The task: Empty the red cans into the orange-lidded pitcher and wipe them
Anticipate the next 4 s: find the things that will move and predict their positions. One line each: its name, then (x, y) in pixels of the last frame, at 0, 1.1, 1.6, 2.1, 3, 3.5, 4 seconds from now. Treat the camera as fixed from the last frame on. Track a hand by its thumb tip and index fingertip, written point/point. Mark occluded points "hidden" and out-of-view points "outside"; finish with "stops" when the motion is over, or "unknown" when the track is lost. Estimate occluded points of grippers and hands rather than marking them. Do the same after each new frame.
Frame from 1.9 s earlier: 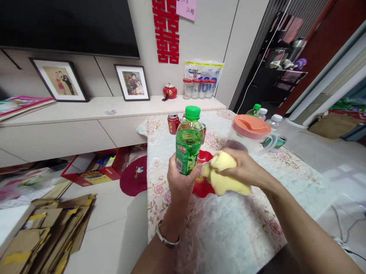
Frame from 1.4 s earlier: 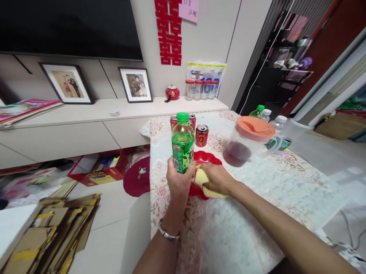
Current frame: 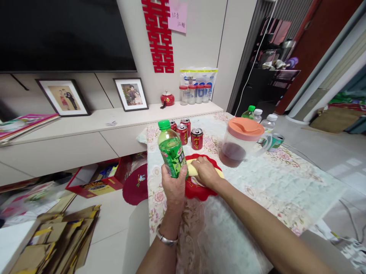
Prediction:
green tea bottle with green cap: (172, 151) (248, 158) (234, 167) (257, 177) (280, 194) (286, 206) (257, 199)
yellow cloth: (200, 170) (254, 216) (254, 195) (292, 177) (327, 183) (343, 191) (304, 187)
left hand: (184, 164)/(176, 165) (257, 185)/(230, 171) (248, 192)/(226, 177) (269, 214)/(242, 187) (247, 222)/(225, 186) (205, 207)/(210, 215) (261, 236)/(248, 198)
right hand: (188, 172)/(190, 166) (264, 186)/(269, 179) (240, 179)/(238, 174) (283, 164)/(273, 154) (296, 168)/(310, 150) (308, 177)/(314, 146) (286, 179)/(280, 151)

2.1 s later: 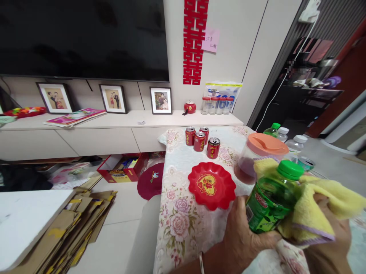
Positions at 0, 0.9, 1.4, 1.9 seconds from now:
green tea bottle with green cap: (273, 198) (298, 217) (304, 231) (271, 218)
yellow cloth: (315, 204) (356, 217) outside (327, 215)
left hand: (284, 242)/(256, 205) (258, 246)/(236, 200) (213, 216)/(217, 226) (272, 260)/(261, 217)
right hand: (304, 186)/(294, 176) (318, 192)/(337, 177) (331, 204)/(343, 174) (306, 202)/(302, 173)

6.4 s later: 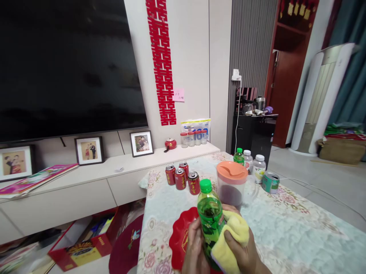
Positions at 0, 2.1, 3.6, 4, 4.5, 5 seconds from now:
green tea bottle with green cap: hidden (212, 224) (216, 228) (212, 222) (215, 227) (220, 229)
yellow cloth: (232, 241) (230, 241) (232, 237) (228, 240) (231, 239) (243, 240)
right hand: (222, 230)/(220, 209) (222, 227)/(215, 209) (224, 230)/(216, 204) (219, 237)/(212, 207) (224, 224)/(217, 202) (228, 228)/(228, 195)

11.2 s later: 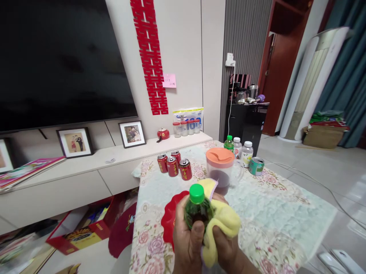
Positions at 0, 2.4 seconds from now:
right hand: (211, 224)/(202, 195) (215, 220)/(213, 188)

